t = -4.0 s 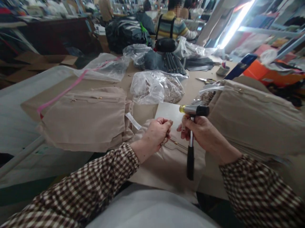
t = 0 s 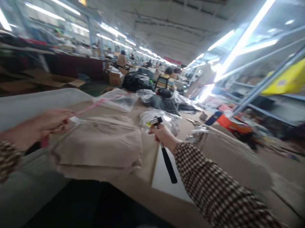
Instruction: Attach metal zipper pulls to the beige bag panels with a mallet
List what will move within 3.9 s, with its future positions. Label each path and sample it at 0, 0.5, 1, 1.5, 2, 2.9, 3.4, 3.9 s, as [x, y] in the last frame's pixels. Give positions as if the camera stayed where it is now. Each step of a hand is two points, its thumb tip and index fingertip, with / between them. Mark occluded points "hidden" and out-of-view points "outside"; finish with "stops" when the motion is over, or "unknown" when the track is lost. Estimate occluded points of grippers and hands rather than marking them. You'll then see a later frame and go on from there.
mallet with black handle and yellow tip: [163, 146] [199, 142] [232, 138] [185, 170] [183, 158] [184, 159] [183, 159] [203, 173]
beige bag panel: [234, 155] [235, 156] [236, 158] [191, 187] [192, 191] [182, 192] [181, 196] [180, 192]
handful of metal zipper pulls: hidden hidden hidden [156, 164] [177, 172] hidden hidden hidden

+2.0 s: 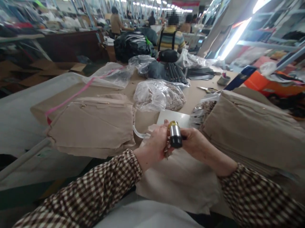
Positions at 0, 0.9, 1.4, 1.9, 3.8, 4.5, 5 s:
mallet with black handle and yellow tip: [175, 135] [183, 134] [182, 134] [204, 149] [202, 110] [248, 112] [179, 143]
beige bag panel: [176, 174] [175, 167] [176, 169] [174, 167] [92, 126] stops
beige bag panel: [257, 130] [257, 130] [257, 130] [257, 130] [257, 130] [243, 132] [168, 170]
handful of metal zipper pulls: [167, 151] hidden hidden hidden hidden hidden [148, 137]
left hand: [169, 118]/[174, 129] [181, 140]/[176, 142] unknown
right hand: [169, 141]/[170, 143] [180, 139]/[182, 143] [182, 142]/[183, 142] [193, 136]/[193, 141] [196, 109]/[197, 113] [233, 97]/[235, 105] [160, 128]/[161, 131]

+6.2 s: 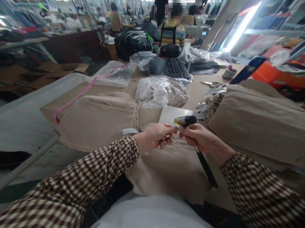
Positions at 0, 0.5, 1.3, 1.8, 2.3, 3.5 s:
mallet with black handle and yellow tip: [195, 143] [194, 144] [177, 130] stops
left hand: [184, 128]/[178, 133] [183, 127]/[178, 136] [176, 138]/[170, 138] stops
right hand: [179, 129]/[180, 133] [178, 133]/[181, 133] [175, 135]/[178, 138] [173, 135]/[177, 138] [177, 135]/[175, 137] [176, 135]/[176, 137]

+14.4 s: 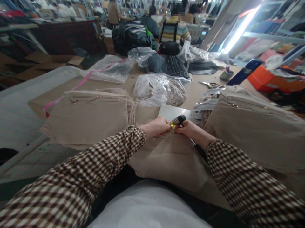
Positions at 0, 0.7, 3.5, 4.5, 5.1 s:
mallet with black handle and yellow tip: [182, 124] [186, 116] [241, 122] hidden [176, 132]
beige bag panel: [169, 157] [170, 156] [80, 128] [62, 123] [62, 123]
beige bag panel: [257, 127] [257, 127] [257, 127] hidden [170, 165]
left hand: [172, 129]/[168, 131] [166, 130]/[164, 132] [106, 98]/[104, 95] [159, 108]/[157, 116] [157, 106]/[162, 109]
right hand: [175, 131]/[177, 132] [181, 123]/[180, 123] [224, 123]/[226, 128] unknown

